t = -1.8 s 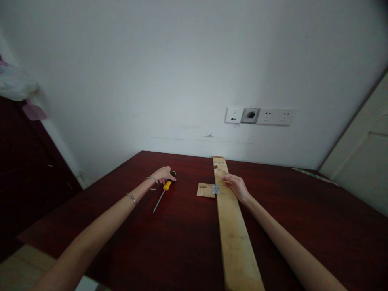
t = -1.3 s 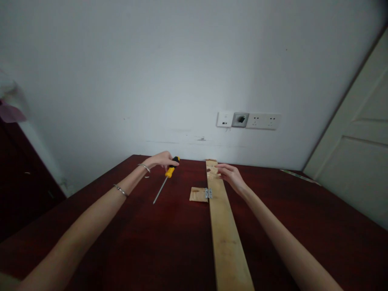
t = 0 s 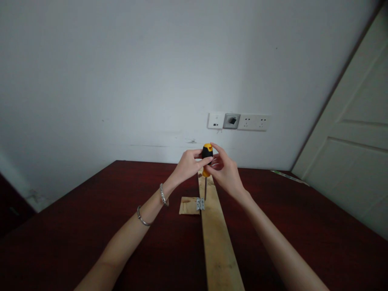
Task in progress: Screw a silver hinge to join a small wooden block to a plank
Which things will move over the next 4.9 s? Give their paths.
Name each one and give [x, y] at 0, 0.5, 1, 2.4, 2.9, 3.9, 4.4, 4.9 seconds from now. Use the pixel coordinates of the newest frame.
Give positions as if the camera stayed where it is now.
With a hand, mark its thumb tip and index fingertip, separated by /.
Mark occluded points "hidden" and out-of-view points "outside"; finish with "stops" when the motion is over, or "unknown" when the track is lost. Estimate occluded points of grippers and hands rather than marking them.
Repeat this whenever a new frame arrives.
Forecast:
left hand: [213, 158]/[213, 158] [207, 155]/[207, 153] [195, 194]/[193, 192] [195, 221]/[195, 202] [195, 221]/[195, 201] stops
right hand: [207, 165]/[209, 145] [209, 164]/[213, 144] [211, 162]/[217, 142] [207, 170]/[214, 151] [206, 169]/[213, 151] [203, 168]/[209, 149] [201, 169]/[208, 148] [201, 170]/[206, 150]

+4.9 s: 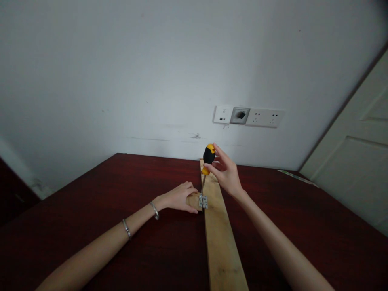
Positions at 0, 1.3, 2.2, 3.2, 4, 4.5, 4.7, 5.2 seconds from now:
right hand: [206, 166]/[213, 144] [204, 168]/[209, 147] [205, 167]/[209, 147] [206, 166]/[207, 149] [211, 166]/[207, 151] [208, 167]/[205, 151] [208, 168]/[203, 150] [208, 169]/[203, 154]

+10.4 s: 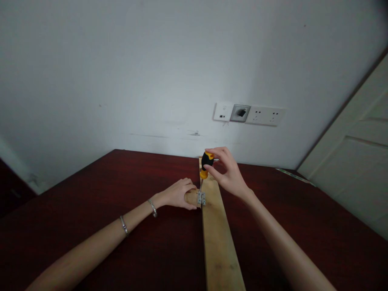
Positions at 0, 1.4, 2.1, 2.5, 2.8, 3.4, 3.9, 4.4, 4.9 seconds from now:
right hand: [207, 166]/[204, 152] [207, 166]/[205, 152] [209, 168]/[202, 151] [204, 169]/[203, 149] [204, 171]/[202, 154] [207, 168]/[206, 151] [206, 168]/[207, 151] [210, 163]/[212, 147] [216, 164]/[220, 148]

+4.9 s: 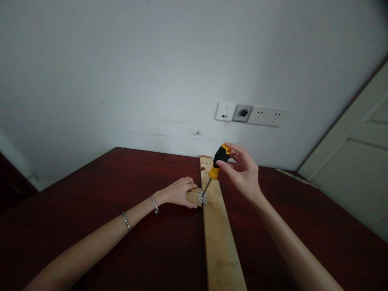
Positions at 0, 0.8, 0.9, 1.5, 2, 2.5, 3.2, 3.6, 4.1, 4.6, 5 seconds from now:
yellow and black screwdriver: [215, 171] [213, 172] [212, 173] [212, 173] [211, 174] [210, 175] [212, 175] [213, 175] [210, 176] stops
right hand: [219, 163]/[224, 146] [215, 166]/[218, 150] [215, 166]/[218, 150] [214, 167]/[216, 151] [213, 168]/[215, 152] [215, 169]/[215, 153] [212, 171]/[212, 152] [214, 169]/[212, 156] [210, 173]/[210, 155] [214, 172]/[209, 155] [209, 176]/[207, 160]

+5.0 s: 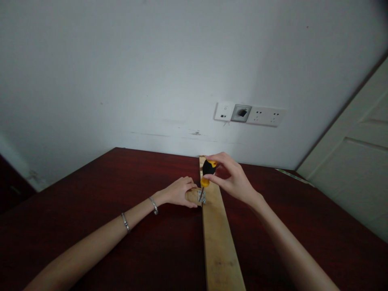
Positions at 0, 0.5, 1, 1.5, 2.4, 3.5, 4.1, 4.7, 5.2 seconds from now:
right hand: [208, 177]/[205, 160] [208, 174]/[206, 155] [212, 169]/[208, 152] [216, 164]/[213, 152] [213, 167]/[211, 154] [209, 172]/[210, 155] [210, 170]/[212, 154] [209, 172]/[209, 155] [209, 173]/[207, 158]

